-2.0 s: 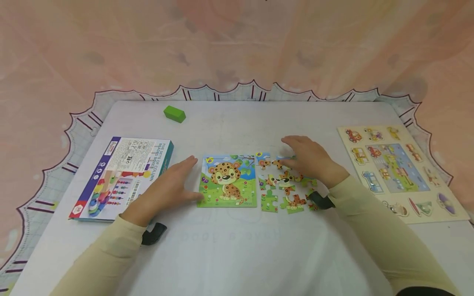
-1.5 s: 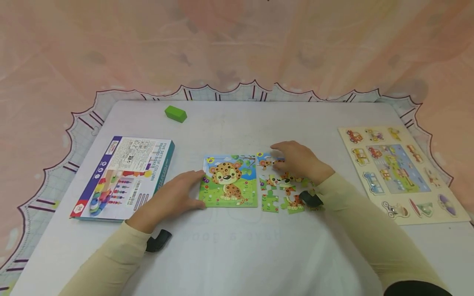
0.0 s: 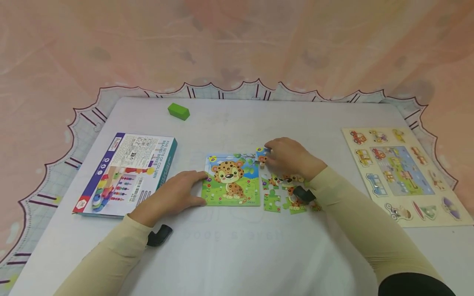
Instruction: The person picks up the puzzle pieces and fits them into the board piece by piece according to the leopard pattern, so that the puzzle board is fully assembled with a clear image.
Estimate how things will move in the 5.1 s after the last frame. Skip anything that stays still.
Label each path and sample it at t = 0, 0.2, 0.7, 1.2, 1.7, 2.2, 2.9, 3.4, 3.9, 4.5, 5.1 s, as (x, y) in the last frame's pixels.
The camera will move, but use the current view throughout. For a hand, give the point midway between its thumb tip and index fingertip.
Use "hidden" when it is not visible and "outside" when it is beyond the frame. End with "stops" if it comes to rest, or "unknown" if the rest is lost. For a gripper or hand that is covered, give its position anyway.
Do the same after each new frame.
corner puzzle piece with yellow logo and leopard ear: (263, 157) (257, 159) (246, 160) (238, 162) (230, 163) (224, 164) (218, 164) stops
right hand: (261, 153) (255, 154) (244, 157) (235, 160) (229, 163) (224, 161) (219, 162) (216, 161) stops

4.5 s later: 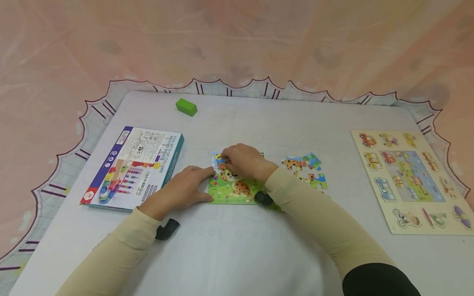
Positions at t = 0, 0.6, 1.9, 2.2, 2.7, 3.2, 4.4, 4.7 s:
puzzle piece with spotted leopard forehead: (295, 164) hidden (292, 163) (291, 163) (291, 163) (290, 162) (274, 157) (269, 156)
right hand: (218, 161) (219, 160) (281, 161) (288, 162) (290, 163) (289, 163) (275, 155) (268, 155)

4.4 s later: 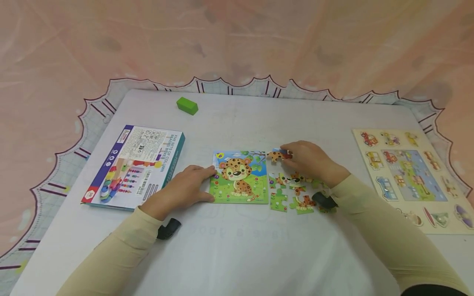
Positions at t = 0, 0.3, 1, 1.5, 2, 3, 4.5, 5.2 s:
puzzle piece with spotted leopard forehead: (276, 156) (271, 155) (253, 157) (246, 159) (240, 160) stops
right hand: (277, 154) (270, 154) (252, 155) (244, 160) (238, 161) (236, 160) (234, 160) (256, 155)

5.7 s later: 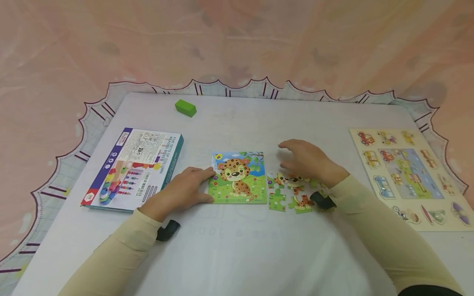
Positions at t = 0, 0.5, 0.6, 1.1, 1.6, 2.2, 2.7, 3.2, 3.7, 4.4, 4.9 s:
corner puzzle piece with sky and leaves: (311, 158) (311, 158) (311, 158) (311, 159) (309, 158) (308, 157) (309, 157) (309, 158) (309, 157) (294, 157) (280, 160)
right hand: (275, 155) (295, 155) (298, 156) (303, 159) (300, 158) (299, 157) (300, 156) (302, 158) (303, 158) (288, 157) (274, 160)

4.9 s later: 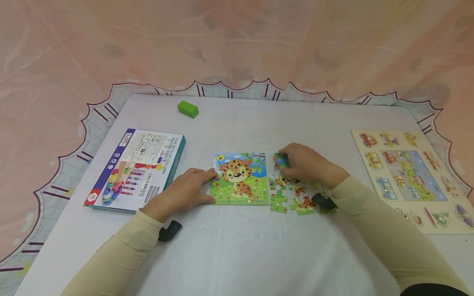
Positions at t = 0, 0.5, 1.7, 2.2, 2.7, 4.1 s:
corner puzzle piece with sky and leaves: (281, 161) (272, 162) (259, 162) stops
right hand: (275, 161) (266, 163) (251, 163) (248, 163) (247, 164) (255, 164)

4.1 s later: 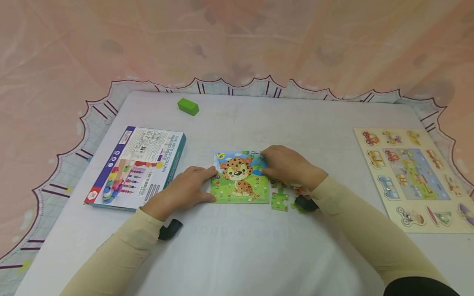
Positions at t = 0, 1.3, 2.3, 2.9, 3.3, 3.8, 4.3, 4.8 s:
puzzle piece with flowers and leopard cheek: (276, 183) (278, 180) (277, 176) (277, 173) (274, 173) (265, 176) (257, 179) (245, 179)
right hand: (256, 163) (277, 178) (276, 177) (277, 173) (274, 174) (264, 176) (255, 179) (244, 180)

